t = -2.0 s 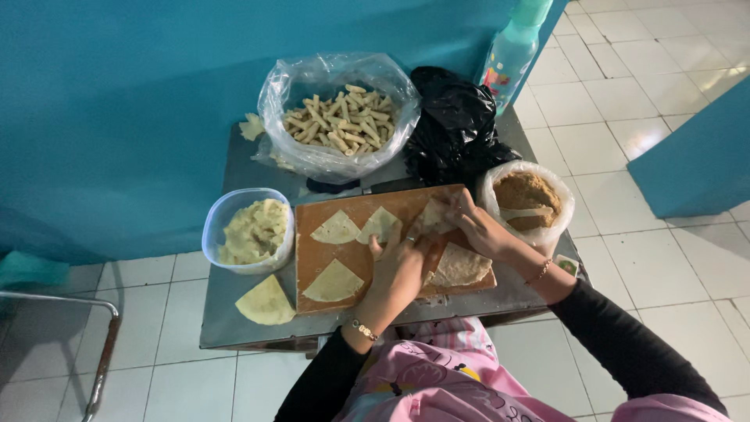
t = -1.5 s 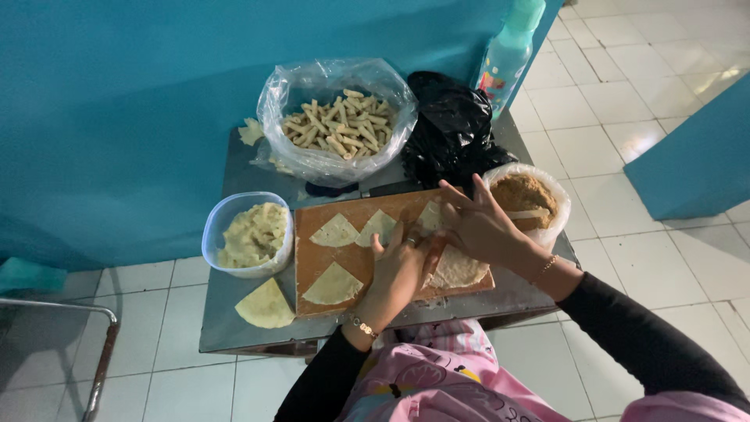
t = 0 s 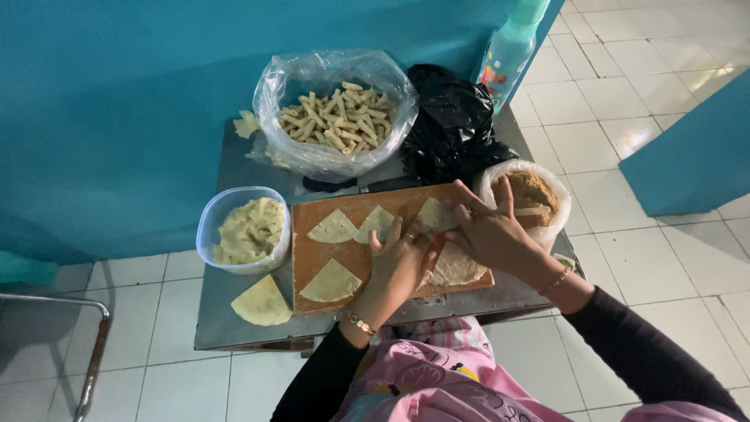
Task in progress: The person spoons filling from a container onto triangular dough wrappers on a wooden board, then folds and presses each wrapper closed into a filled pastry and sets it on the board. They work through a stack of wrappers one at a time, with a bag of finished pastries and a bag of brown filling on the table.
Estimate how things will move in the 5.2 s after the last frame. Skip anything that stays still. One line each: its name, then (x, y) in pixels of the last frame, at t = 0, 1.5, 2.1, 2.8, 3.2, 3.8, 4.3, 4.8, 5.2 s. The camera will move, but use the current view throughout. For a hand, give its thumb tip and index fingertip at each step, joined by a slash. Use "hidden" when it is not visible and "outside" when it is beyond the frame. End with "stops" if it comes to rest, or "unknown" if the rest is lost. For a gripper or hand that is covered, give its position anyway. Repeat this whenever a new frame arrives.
left hand: (430, 252)/(432, 233) (406, 397)/(416, 376) (405, 371)/(415, 354) (458, 302)/(456, 276) (457, 295)/(453, 274) (455, 296)/(455, 272) (454, 297)/(454, 273) (452, 297)/(452, 279) (407, 311)/(403, 285)
right hand: (449, 235)/(453, 202) (274, 262)/(254, 238) (331, 249)/(304, 217) (476, 276)/(473, 245) (463, 292)/(458, 266) (462, 300)/(447, 269) (460, 298)/(447, 264) (469, 295)/(459, 249) (426, 284)/(403, 255)

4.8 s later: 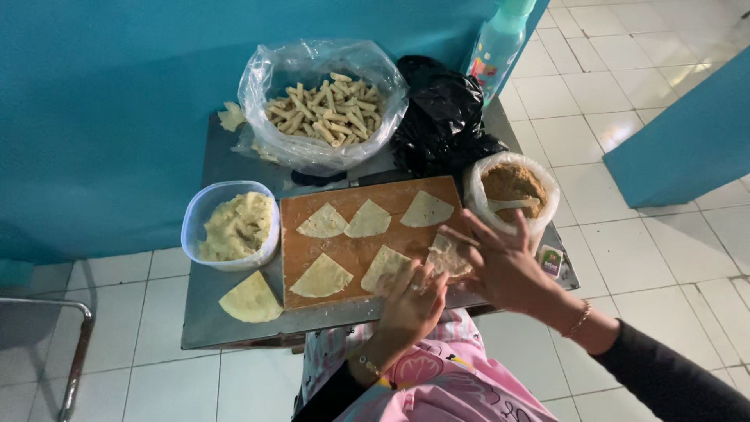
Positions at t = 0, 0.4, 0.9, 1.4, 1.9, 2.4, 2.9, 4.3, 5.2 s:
left hand: (442, 290)/(443, 272) (398, 305)/(395, 279) (402, 302)/(400, 276) (401, 303)/(400, 278) (400, 302)/(399, 277) (399, 302)/(401, 277) (432, 305)/(429, 277) (442, 304)/(441, 274) (394, 306)/(390, 281)
right hand: (460, 288)/(449, 242) (417, 277)/(394, 249) (409, 292)/(400, 258) (405, 299)/(400, 277) (407, 287)/(398, 252) (450, 274)/(433, 254) (448, 281)/(432, 252) (455, 278)/(451, 233) (413, 293)/(396, 257)

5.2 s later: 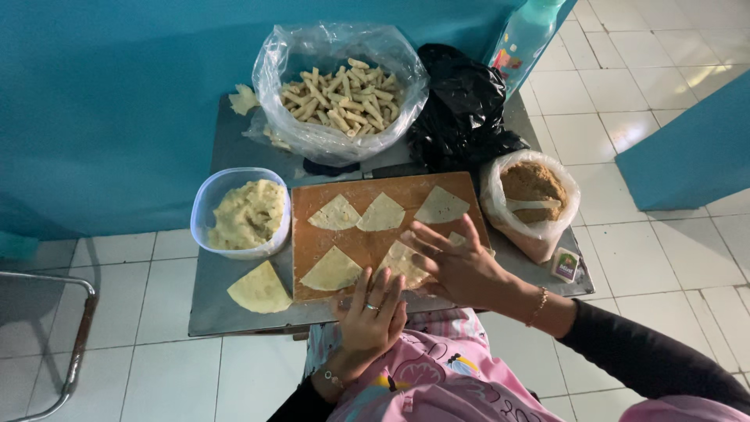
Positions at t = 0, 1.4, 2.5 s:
left hand: (402, 301)/(398, 276) (374, 305)/(370, 278) (353, 293)/(350, 273)
right hand: (420, 289)/(405, 252) (379, 282)/(366, 251) (358, 302)/(339, 276)

